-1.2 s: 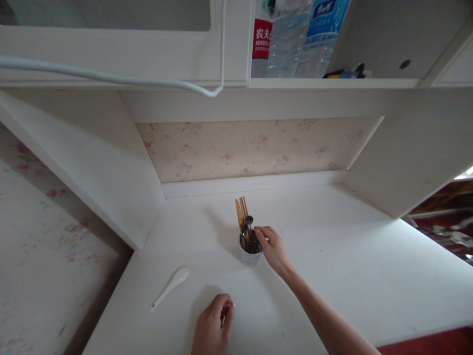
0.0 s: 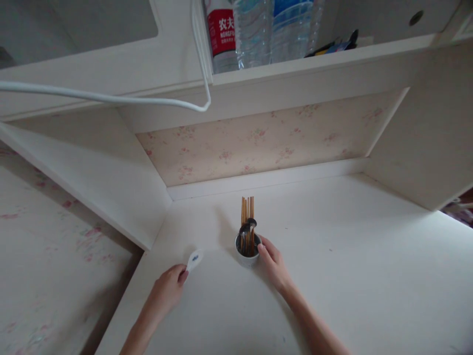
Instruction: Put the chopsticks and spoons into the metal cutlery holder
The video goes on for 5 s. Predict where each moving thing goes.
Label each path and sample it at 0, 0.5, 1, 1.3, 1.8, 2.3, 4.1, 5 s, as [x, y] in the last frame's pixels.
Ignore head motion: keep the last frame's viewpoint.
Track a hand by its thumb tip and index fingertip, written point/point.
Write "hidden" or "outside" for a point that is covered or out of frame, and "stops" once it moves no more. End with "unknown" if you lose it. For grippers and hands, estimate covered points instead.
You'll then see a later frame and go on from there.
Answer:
perforated metal cutlery holder: [248, 250] [248, 251] [249, 252] [250, 252] [248, 251] hidden [313, 212] [307, 210]
white ceramic spoon: [192, 262] [233, 235] [237, 246] [245, 248] [245, 248] [245, 248] [311, 202] [307, 201]
metal spoon: [252, 226] [252, 226] [252, 226] [252, 226] [252, 226] [252, 226] [321, 188] [315, 187]
metal spoon: [244, 232] [244, 232] [244, 232] [244, 232] [243, 230] [236, 233] [312, 190] [306, 189]
bunch of wooden chopsticks: [248, 217] [248, 217] [248, 217] [248, 217] [248, 217] [248, 217] [325, 183] [318, 182]
left hand: [186, 271]/[189, 274] [239, 234]/[237, 233] [242, 245]/[241, 248] [246, 243]/[243, 247] [242, 229]/[239, 229] [231, 235]/[229, 236] [231, 298]/[231, 307] [239, 265]/[228, 280]

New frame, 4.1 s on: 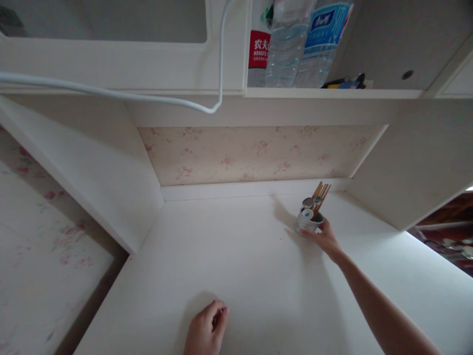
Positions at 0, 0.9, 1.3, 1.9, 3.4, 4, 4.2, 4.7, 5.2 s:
perforated metal cutlery holder: [308, 224] [306, 222] [306, 222] [306, 222] [309, 222] [251, 295] [228, 310] [228, 299] [233, 295]
white ceramic spoon: [307, 214] [306, 213] [306, 213] [306, 213] [307, 213] [247, 271] [223, 287] [215, 266] [216, 259]
metal spoon: [316, 202] [315, 201] [315, 201] [315, 201] [315, 201] [236, 246] [209, 263] hidden hidden
metal spoon: [308, 203] [307, 202] [307, 202] [307, 202] [307, 203] [232, 257] [205, 276] [189, 265] [195, 260]
bunch of wooden chopsticks: [320, 198] [319, 197] [319, 197] [319, 197] [318, 197] [233, 237] [204, 254] [190, 248] [194, 248]
left hand: [228, 308]/[227, 318] [238, 274]/[226, 289] [239, 275]/[227, 290] [240, 275]/[227, 289] [231, 271]/[221, 290] [212, 239]/[220, 232] [209, 239]/[217, 232] [205, 243]/[211, 242] [204, 244]/[211, 243]
right hand: [302, 228]/[314, 215] [242, 271]/[251, 289] [240, 275]/[248, 291] [239, 278]/[246, 295] [298, 221]/[310, 213] [249, 295]/[247, 274] [231, 323]/[228, 301] [233, 295]/[228, 295] [241, 276]/[228, 297]

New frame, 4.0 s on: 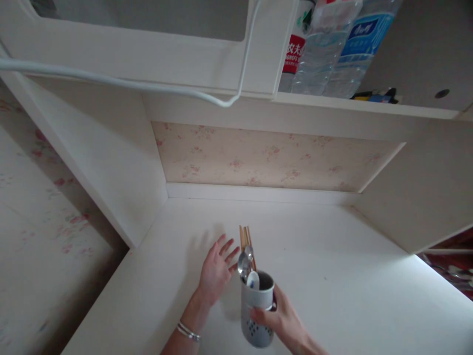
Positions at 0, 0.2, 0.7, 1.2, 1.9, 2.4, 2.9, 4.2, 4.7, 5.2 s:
perforated metal cutlery holder: [258, 310] [235, 324] [234, 312] [238, 307] [232, 316] [231, 317] [236, 330] hidden [267, 300] [266, 310]
white ceramic spoon: [253, 282] [229, 298] [219, 273] [219, 265] [215, 263] [224, 262] [211, 257] hidden [207, 212] [207, 212]
metal spoon: [249, 256] [220, 272] hidden hidden hidden hidden hidden hidden hidden hidden
metal spoon: [244, 267] [215, 285] [197, 271] [202, 266] hidden hidden hidden hidden hidden hidden
bunch of wooden chopsticks: [247, 247] [217, 263] [204, 255] [206, 254] [212, 273] [216, 264] [216, 279] [197, 228] [198, 226] [199, 223]
left hand: [217, 243]/[225, 236] [213, 243]/[222, 236] [209, 246]/[215, 245] [207, 247]/[215, 246] [208, 244]/[216, 247] [228, 253]/[218, 244] [218, 241]/[214, 243] [212, 205]/[210, 203] unknown
right hand: [253, 308]/[251, 285] [235, 338]/[231, 312] [237, 307]/[230, 305] [246, 286]/[230, 307] [242, 295]/[222, 314] [240, 301]/[222, 305] [242, 343]/[224, 322] unknown

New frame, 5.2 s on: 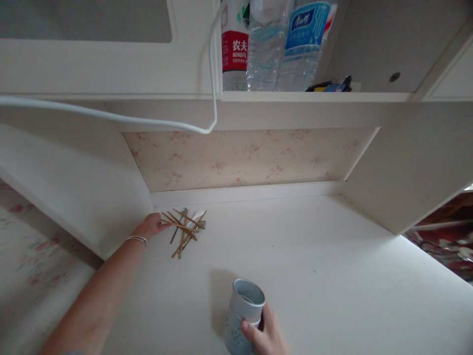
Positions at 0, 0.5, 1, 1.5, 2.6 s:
bunch of wooden chopsticks: [184, 232] [184, 234] [184, 232] [184, 233] [174, 234]
left hand: [167, 212]/[165, 210] [181, 214]/[180, 215] [181, 223]/[181, 227] [181, 230]/[182, 227] [165, 317]/[165, 315]
right hand: [245, 323]/[240, 302] [244, 322]/[241, 305] [244, 323]/[241, 305] [247, 312]/[243, 296] unknown

